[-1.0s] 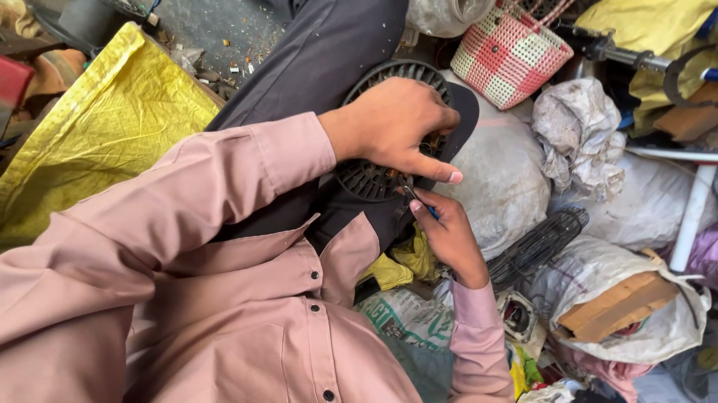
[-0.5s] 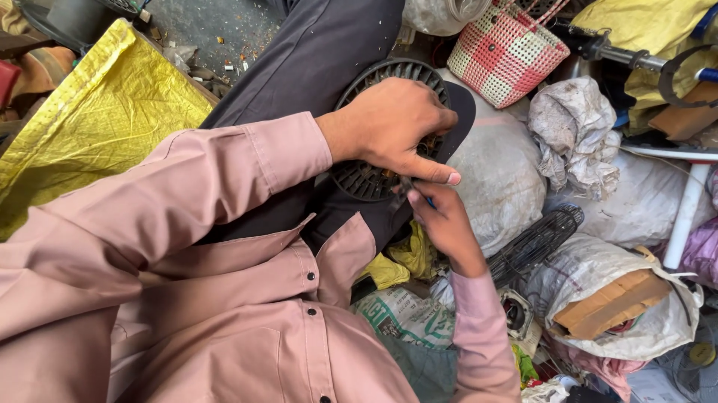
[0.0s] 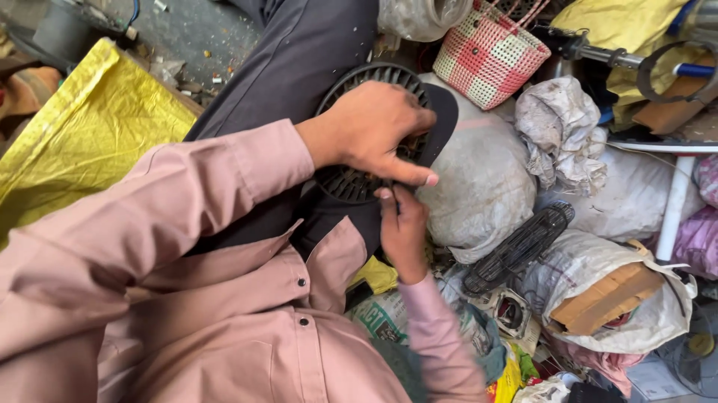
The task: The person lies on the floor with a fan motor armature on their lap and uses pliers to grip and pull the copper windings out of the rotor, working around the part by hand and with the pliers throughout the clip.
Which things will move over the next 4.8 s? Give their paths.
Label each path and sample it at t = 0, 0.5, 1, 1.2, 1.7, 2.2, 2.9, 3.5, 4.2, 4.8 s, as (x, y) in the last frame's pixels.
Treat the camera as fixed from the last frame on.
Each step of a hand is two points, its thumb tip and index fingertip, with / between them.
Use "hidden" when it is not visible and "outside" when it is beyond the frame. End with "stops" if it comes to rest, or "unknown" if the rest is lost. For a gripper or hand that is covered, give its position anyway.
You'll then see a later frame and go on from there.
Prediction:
black round fan motor with copper windings: (372, 132) (372, 140) (379, 136) (385, 138) (367, 145) (346, 133) (389, 156) (391, 124) (408, 117) (410, 121)
dark-handled pliers: (392, 196) (387, 215) (401, 221) (398, 206) (386, 212) (320, 285) (331, 293) stops
left hand: (431, 184)/(398, 136) (425, 179)/(394, 133) (420, 175)/(398, 124) (426, 176)/(406, 116) (410, 181)/(414, 126) (354, 121)/(349, 109) (414, 182)/(406, 134) (417, 179)/(411, 124) (433, 188)/(428, 126) (433, 190)/(428, 127)
right hand: (382, 192)/(378, 197) (392, 195)/(372, 209) (391, 219)/(395, 223) (390, 208)/(392, 214) (383, 214)/(382, 224) (313, 275)/(311, 270) (301, 355)/(300, 356) (408, 212)/(409, 201) (405, 211)/(404, 198) (410, 195)/(403, 186)

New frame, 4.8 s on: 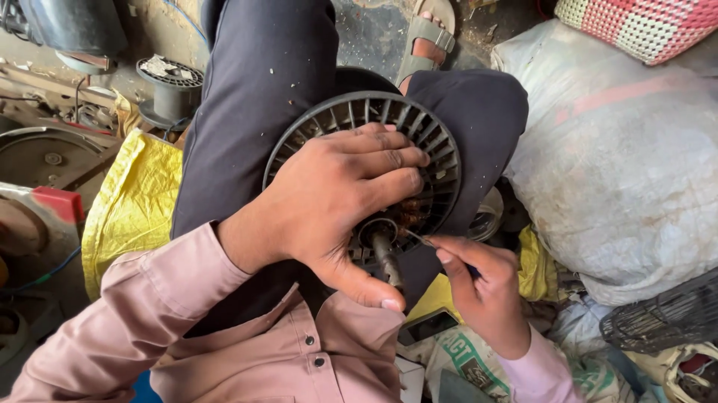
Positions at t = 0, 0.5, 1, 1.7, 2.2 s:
black round fan motor with copper windings: (363, 182) (373, 189) (378, 230) (369, 257) (347, 256)
dark-handled pliers: (398, 319) (398, 319) (398, 319) (399, 304) (404, 289)
blue-handled screwdriver: (447, 254) (433, 256) (429, 255) hidden hidden
left hand: (396, 305)/(411, 180) (378, 320)/(403, 200) (393, 316)/(416, 198) (352, 278)/(389, 186) (378, 299)/(385, 210)
right hand: (441, 250)/(433, 234) (439, 269)/(428, 262) (425, 265)/(423, 255) (386, 311)/(398, 307) (388, 291)/(393, 288)

